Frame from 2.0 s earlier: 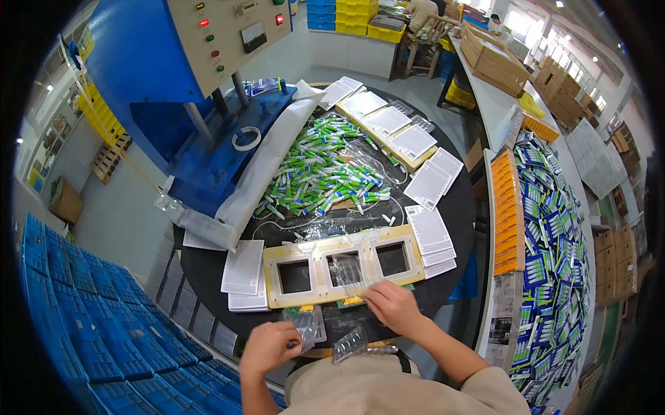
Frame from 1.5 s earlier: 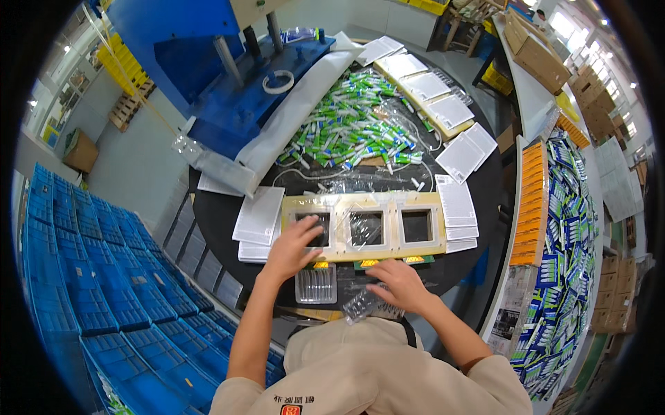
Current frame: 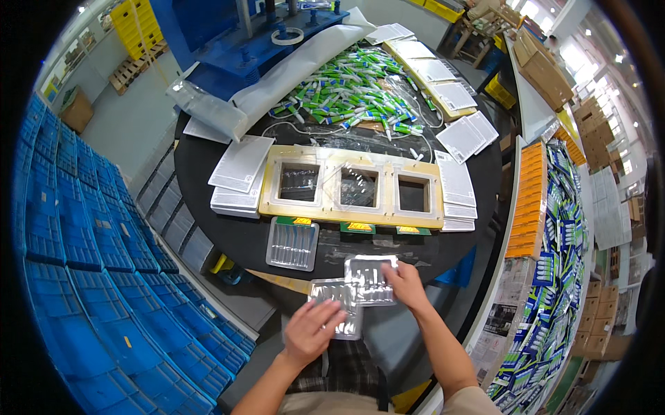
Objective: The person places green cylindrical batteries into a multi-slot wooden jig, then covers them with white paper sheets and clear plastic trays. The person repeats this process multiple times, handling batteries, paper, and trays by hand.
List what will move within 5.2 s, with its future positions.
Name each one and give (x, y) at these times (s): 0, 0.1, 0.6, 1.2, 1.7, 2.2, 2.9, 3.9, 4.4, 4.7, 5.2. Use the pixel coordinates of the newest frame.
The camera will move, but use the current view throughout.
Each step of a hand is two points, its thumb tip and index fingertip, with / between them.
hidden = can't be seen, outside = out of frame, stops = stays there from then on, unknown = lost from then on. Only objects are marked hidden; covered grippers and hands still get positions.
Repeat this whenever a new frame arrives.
clear plastic tray: hidden (323, 366) (292, 299) (280, 267) (294, 276) (319, 324) (412, 198) (413, 189) stops
stack of clear plastic trays: (371, 280) (356, 261) (343, 247) stops
left hand: (332, 321)/(341, 310) (345, 319)/(354, 308) (381, 273)/(362, 241) (310, 324)/(307, 320) (297, 315)/(295, 314) (307, 321)/(307, 308) (353, 216)/(357, 186) (330, 210)/(317, 171) (314, 223)/(313, 193) (292, 135)/(301, 124) (268, 164)/(270, 148)
right hand: (384, 270)/(384, 274) (374, 255)/(378, 259) (388, 317)/(386, 316) (288, 270)/(292, 260) (300, 279)/(301, 276) (333, 341)/(339, 306) (411, 235)/(404, 208) (350, 216)/(357, 186) (359, 146)/(358, 138) (361, 135)/(358, 130) (301, 207)/(298, 188)

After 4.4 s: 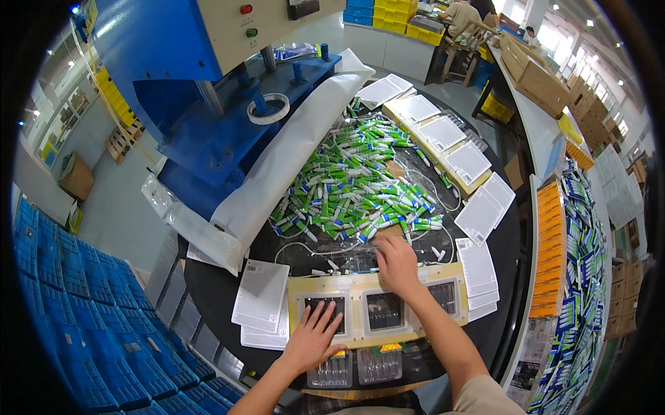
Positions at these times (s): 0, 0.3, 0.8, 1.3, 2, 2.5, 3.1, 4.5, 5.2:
green glue tube: hidden hidden (323, 322) (310, 307) stops
green glue tube: hidden hidden (282, 303) (301, 334) (316, 308) stops
green glue tube: hidden hidden hidden hidden hidden hidden hidden (351, 327) (369, 322)
left hand: (345, 342)/(339, 312) (307, 251)/(313, 237) (291, 303)/(289, 288) (315, 344)/(311, 335) (336, 335)/(326, 322) (329, 335)/(322, 318) (338, 231)/(333, 228) (363, 345)/(347, 308) (341, 342)/(339, 311)
right hand: (379, 256)/(377, 248) (378, 235)/(375, 230) (332, 333)/(325, 317) (316, 302)/(321, 288) (329, 228)/(327, 226) (344, 334)/(333, 323) (366, 253)/(364, 245) (348, 340)/(348, 326) (375, 326)/(373, 320)

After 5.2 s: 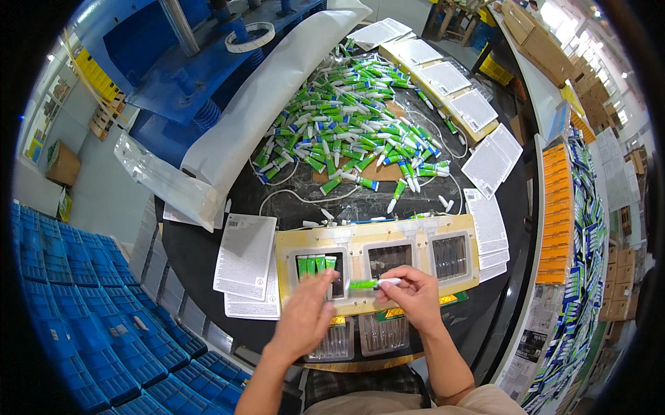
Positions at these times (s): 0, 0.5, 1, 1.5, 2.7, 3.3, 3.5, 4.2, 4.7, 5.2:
green glue tube: (372, 283) (345, 276) (338, 272) stops
green glue tube: hidden hidden hidden (389, 239) (369, 260) (375, 267) stops
green glue tube: hidden hidden hidden hidden hidden (408, 199) (407, 266) (400, 263) stops
green glue tube: hidden hidden hidden hidden hidden (371, 165) (361, 184) (411, 262) (401, 257) (406, 265)
green glue tube: hidden hidden hidden hidden hidden hidden hidden hidden (411, 173) (447, 250)
left hand: (339, 308)/(336, 271) (328, 304)/(331, 276) (329, 308)/(332, 279) (346, 191)/(341, 180) (375, 293)/(379, 276) (366, 174)/(360, 169) (357, 196)/(360, 185) (403, 286)/(410, 276) (407, 293)/(406, 274) (391, 177)/(391, 175)
right hand: (379, 288)/(376, 281) (355, 295)/(354, 286) (351, 264)/(355, 251) (390, 248)/(393, 239) (398, 290)/(391, 279) (415, 214)/(418, 211) (416, 284)/(413, 269) (437, 258)/(437, 248) (421, 184)/(419, 178) (453, 263)/(451, 250)

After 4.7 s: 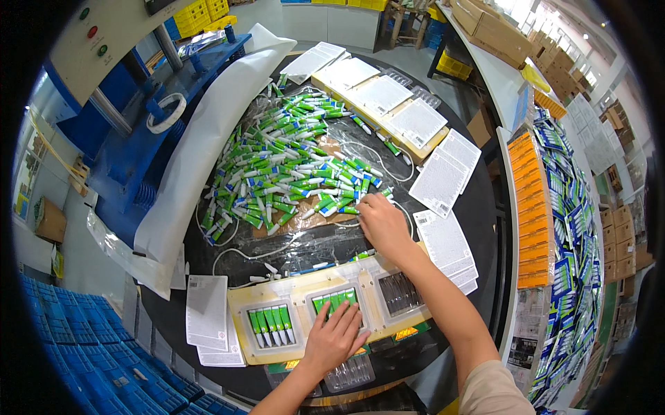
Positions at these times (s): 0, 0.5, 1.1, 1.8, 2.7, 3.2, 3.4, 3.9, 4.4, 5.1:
green glue tube: (351, 211) (396, 286) (386, 292) stops
green glue tube: hidden hidden (401, 297) (390, 286) (395, 292) stops
green glue tube: hidden hidden (381, 189) (405, 285) stops
green glue tube: hidden hidden hidden hidden (361, 185) (427, 278) (408, 284) (399, 283) stops
green glue tube: hidden hidden hidden hidden hidden (356, 253) (373, 307) (408, 288) (400, 285) (407, 283)
white printed card: hidden hidden hidden hidden hidden hidden hidden hidden (219, 312) (203, 314)
left hand: (365, 330)/(359, 313) (336, 215)/(337, 212) (406, 314)/(404, 310) (399, 321)/(398, 303) (337, 221)/(333, 212) (356, 257)/(360, 242) (376, 307)/(385, 293) (410, 307)/(418, 292) (404, 316)/(397, 283) (235, 343)/(205, 306)
right hand: (365, 218)/(362, 213) (409, 296)/(402, 285) (382, 207)/(379, 203) (408, 304)/(409, 294) (359, 187)/(372, 188) (432, 282)/(428, 270) (413, 301)/(415, 288) (423, 305)/(425, 296) (409, 297)/(411, 284) (452, 271)/(445, 255)

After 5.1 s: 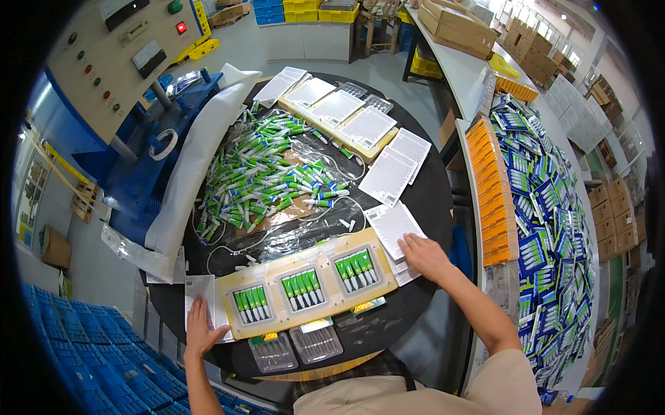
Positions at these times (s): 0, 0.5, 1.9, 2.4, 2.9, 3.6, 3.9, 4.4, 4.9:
white printed card: (397, 229) (368, 266) (363, 273) (363, 273) (363, 273) (363, 273) (363, 273) (361, 272) (362, 266)
white printed card: (201, 303) (206, 307) (285, 306) (258, 312) (304, 295) (309, 291) (306, 292) (307, 291) (310, 288)
white printed card: hidden hidden (269, 277) (244, 276) (261, 308) (257, 306) stops
left hand: (228, 329)/(203, 299) (228, 341)/(213, 308) (279, 323)/(274, 311) (227, 305)/(232, 296) (290, 330)/(273, 302) (287, 310)/(260, 289) (286, 323)/(266, 298) (316, 328)/(316, 304) (199, 336)/(202, 327)
right hand: (409, 254)/(401, 240) (378, 307)/(372, 292) (317, 323)/(300, 309) (292, 328)/(276, 317) (332, 314)/(315, 304) (298, 311)/(295, 280) (307, 295)/(308, 265) (342, 284)/(340, 257) (446, 216)/(451, 216)

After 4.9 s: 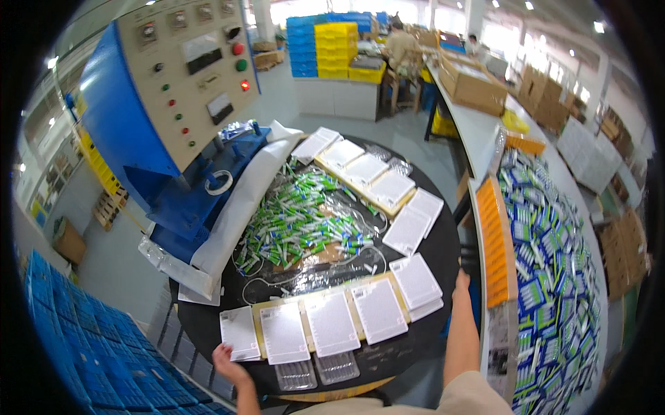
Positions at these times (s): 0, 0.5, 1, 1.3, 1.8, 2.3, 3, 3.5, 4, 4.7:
three-slot wooden jig: (330, 320) (275, 325) (219, 289) hidden hidden hidden hidden hidden hidden hidden
three-slot wooden jig: (364, 176) (391, 203) (378, 287) (349, 314) (330, 314) (324, 321) stops
three-slot wooden jig: hidden (291, 169) (323, 165) (346, 169) (358, 173) stops
sealed blister pack with white back: (392, 188) (392, 188) (351, 322) (307, 329) (326, 315) (370, 313) (383, 285) hidden hidden hidden
sealed blister pack with white back: (365, 169) (365, 169) (365, 169) (365, 169) (344, 324) (381, 318) (376, 291) hidden hidden hidden
sealed blister pack with white back: (341, 155) (341, 155) (341, 155) (341, 155) (341, 155) (391, 319) (374, 298) hidden hidden hidden
clear plastic tray: hidden hidden (308, 368) (308, 368) (308, 368) (308, 368) (307, 365) (307, 365) (270, 327) (270, 323)
left hand: (222, 352)/(226, 345) (241, 403)/(254, 397) (236, 389)/(245, 377) (191, 350)/(207, 346) (200, 353)/(212, 350) (196, 350)/(203, 350) (301, 385)/(297, 377) (302, 385)/(300, 385) (280, 344)/(279, 343) (281, 343)/(280, 341)
right hand: (456, 266)/(461, 267) (414, 367)/(412, 371) (367, 353)/(354, 332) (319, 362)/(314, 342) (320, 352)/(322, 332) (358, 345)/(359, 330) (414, 309)/(412, 300) (378, 371)/(380, 360) (362, 376)/(360, 373) (361, 384)/(358, 379)

